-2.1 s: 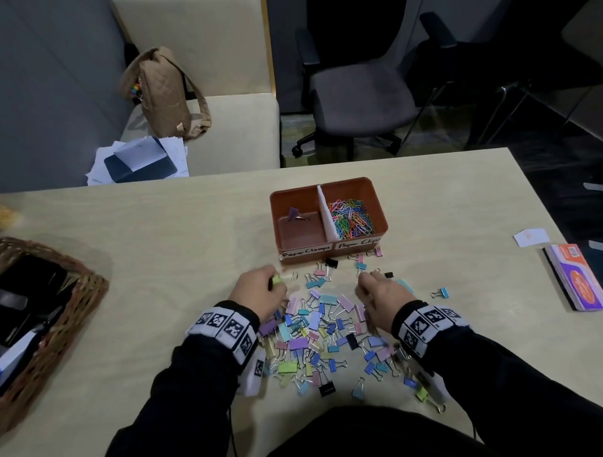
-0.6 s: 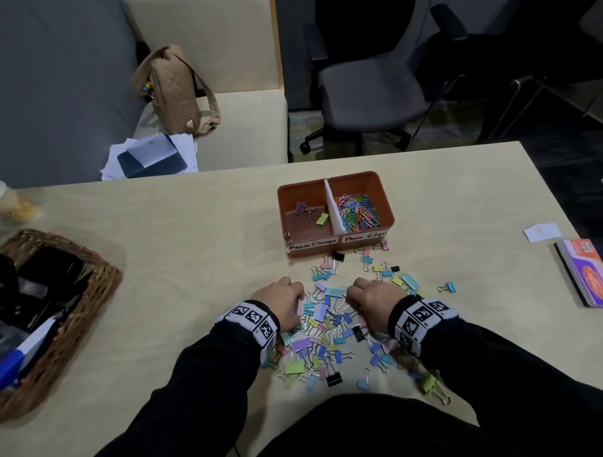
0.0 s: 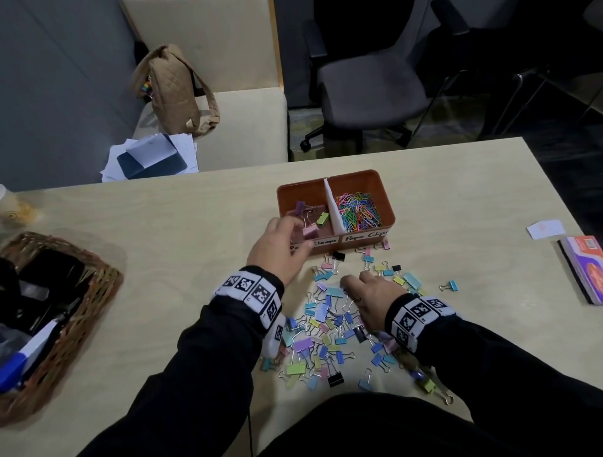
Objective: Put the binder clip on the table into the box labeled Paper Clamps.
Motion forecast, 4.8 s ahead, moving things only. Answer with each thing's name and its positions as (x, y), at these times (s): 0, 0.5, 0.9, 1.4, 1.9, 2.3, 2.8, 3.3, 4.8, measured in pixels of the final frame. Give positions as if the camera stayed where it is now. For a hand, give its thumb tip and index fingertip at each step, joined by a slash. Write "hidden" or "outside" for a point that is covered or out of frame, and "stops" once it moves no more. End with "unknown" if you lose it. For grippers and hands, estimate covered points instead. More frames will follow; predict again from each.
teal binder clip: (334, 292) (330, 270) (325, 251) (291, 219) stops
pale pink binder clip: hidden (363, 294) (365, 292) (347, 265) (307, 209) stops
light blue binder clip: (320, 312) (320, 312) (320, 312) (320, 312) (321, 303) (321, 296) hidden hidden hidden
left hand: (309, 237)/(304, 222) (335, 300)/(339, 286) (335, 252)/(330, 248) (300, 286)/(301, 281) (318, 320)/(329, 304) (328, 300)/(326, 285) (311, 225)/(301, 206) (287, 300)/(284, 293) (299, 319)/(294, 338)
right hand: (367, 316)/(345, 284) (372, 299)/(361, 279) (372, 302)/(364, 279) (347, 279)/(340, 260) (331, 252)/(327, 235) (379, 326)/(382, 316) (387, 338)/(377, 327) (376, 308)/(374, 312) (396, 305)/(400, 285)

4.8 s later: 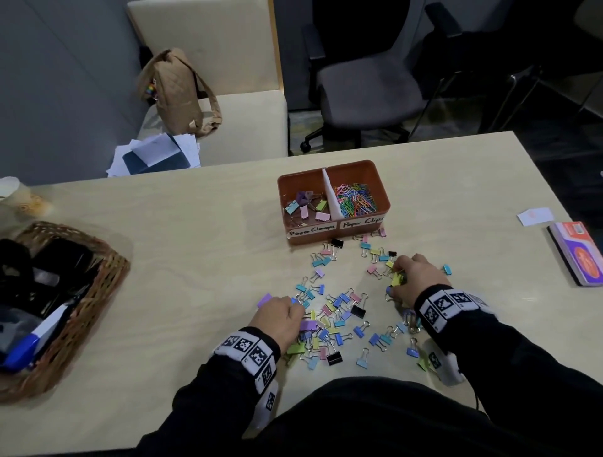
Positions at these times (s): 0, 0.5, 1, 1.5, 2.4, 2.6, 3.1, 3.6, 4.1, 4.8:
purple binder clip: (308, 325) (312, 321) (305, 239) hidden hidden hidden hidden hidden hidden hidden
purple binder clip: (265, 301) (265, 301) hidden hidden (276, 296) (287, 289) (299, 212) (304, 220) stops
yellow binder clip: (397, 279) (406, 255) (393, 257) (334, 206) (295, 211) (295, 211) hidden hidden hidden hidden
pale yellow binder clip: hidden hidden hidden hidden (405, 302) (417, 297) (402, 295) (331, 210) hidden hidden
left hand: (299, 300)/(294, 318) (320, 322)/(299, 308) (316, 241)/(302, 240) (307, 212)/(296, 201) (272, 307)/(277, 290) (285, 298)/(289, 286) (307, 211)/(297, 205) (300, 253)/(300, 254) (329, 263)/(332, 252) (330, 275)/(334, 260)
right hand: (392, 289)/(396, 270) (408, 269)/(407, 247) (403, 269)/(395, 260) (327, 212)/(332, 200) (420, 300)/(405, 282) (410, 312)/(403, 292) (399, 303)/(393, 287) (333, 218)/(329, 200) (403, 250)/(397, 246) (403, 274)/(400, 269)

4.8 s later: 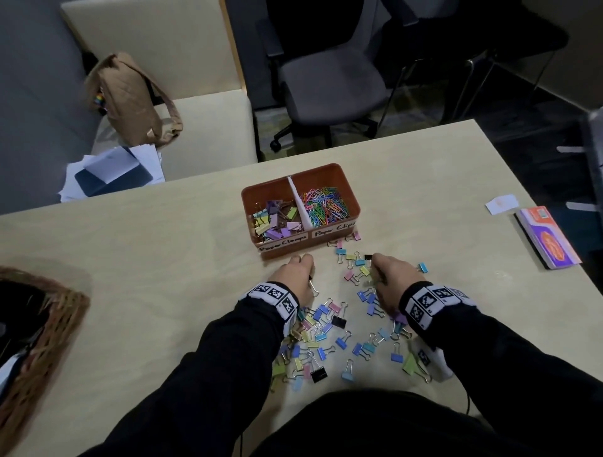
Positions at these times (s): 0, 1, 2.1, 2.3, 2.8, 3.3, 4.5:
left hand: (307, 286)/(310, 271) (264, 239)/(269, 224) (284, 322)/(288, 316) (290, 324)/(289, 313) (291, 329)/(293, 316) (288, 327)/(290, 314) (272, 270)/(276, 265)
right hand: (381, 278)/(377, 274) (311, 223)/(299, 199) (329, 323)/(311, 312) (333, 321)/(310, 308) (324, 320)/(306, 311) (324, 319)/(310, 317) (299, 270)/(293, 273)

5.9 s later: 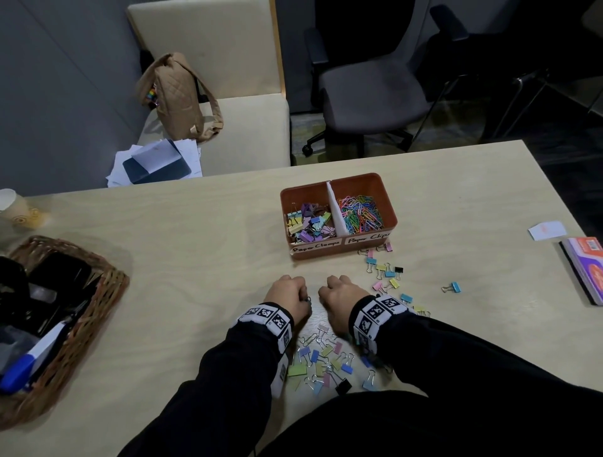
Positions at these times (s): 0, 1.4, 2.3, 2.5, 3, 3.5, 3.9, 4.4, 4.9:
large lime green binder clip: (298, 369) (298, 369) (306, 344) (312, 340) (312, 340) (312, 340) (312, 339) (321, 323) (330, 295)
large purple binder clip: hidden hidden hidden hidden hidden hidden (429, 333) (422, 324) (445, 315)
black binder clip: (343, 386) (343, 386) (342, 352) stops
left hand: (306, 303)/(305, 299) (295, 294)/(296, 288) (304, 347)/(299, 323) (301, 337)/(304, 323) (298, 312)/(307, 304) (304, 308)/(299, 328) (320, 348)/(308, 327) (310, 318)/(321, 323) (323, 289)/(334, 300)
right hand: (337, 311)/(326, 297) (326, 305)/(319, 299) (349, 342)/(341, 312) (381, 323)/(377, 298) (426, 334)/(411, 315) (419, 346)/(409, 333) (452, 332)/(440, 324) (435, 350)/(411, 321) (437, 328)/(441, 320)

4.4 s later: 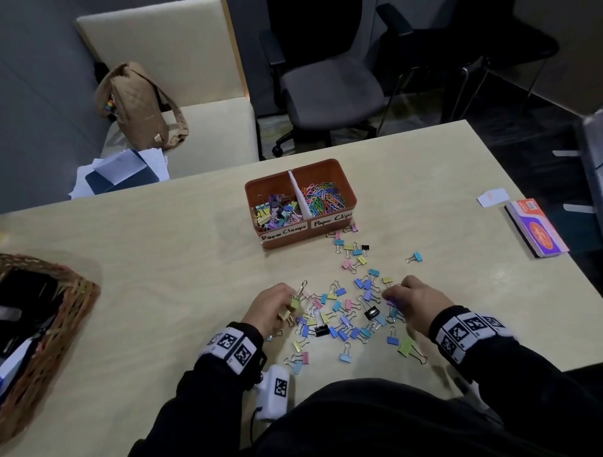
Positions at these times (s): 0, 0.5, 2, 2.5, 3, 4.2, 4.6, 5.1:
large lime green binder clip: (295, 303) (300, 275) hidden hidden hidden hidden hidden hidden
large purple binder clip: (391, 295) (408, 281) (267, 204) stops
black binder clip: (321, 331) (321, 331) (318, 316) (317, 306) (293, 273) hidden hidden hidden
left hand: (284, 300)/(293, 303) (293, 270)/(303, 279) (319, 320)/(320, 291) (313, 311)/(316, 300) (302, 278)/(303, 272) (253, 205)/(267, 198) (245, 246)/(255, 243) (280, 377)/(248, 335)
right hand: (404, 316)/(381, 294) (402, 294)/(404, 285) (348, 320)/(337, 289) (347, 300)/(339, 298) (336, 273)/(334, 268) (280, 184)/(275, 182) (310, 246)/(304, 242) (336, 332)/(307, 295)

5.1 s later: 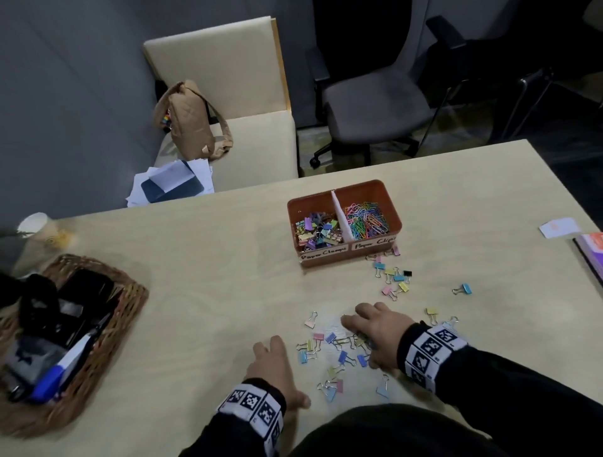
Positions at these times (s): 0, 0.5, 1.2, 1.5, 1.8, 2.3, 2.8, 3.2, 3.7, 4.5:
small teal binder clip: hidden (364, 328) (323, 273) stops
left hand: (312, 402)/(282, 353) (339, 373)/(319, 328) (327, 348)/(324, 339) (322, 342)/(323, 338) (320, 321)/(320, 324) (313, 229)/(312, 216) (304, 387)/(289, 357) (299, 366)/(302, 358) (328, 354)/(321, 337) (334, 353)/(334, 337)
right hand: (373, 362)/(343, 318) (379, 332)/(360, 325) (331, 223)/(328, 217) (342, 293)/(333, 281) (369, 353)/(343, 324) (376, 342)/(358, 328) (364, 292)/(357, 293) (336, 235)/(331, 226) (365, 307)/(360, 298) (374, 343)/(359, 333)

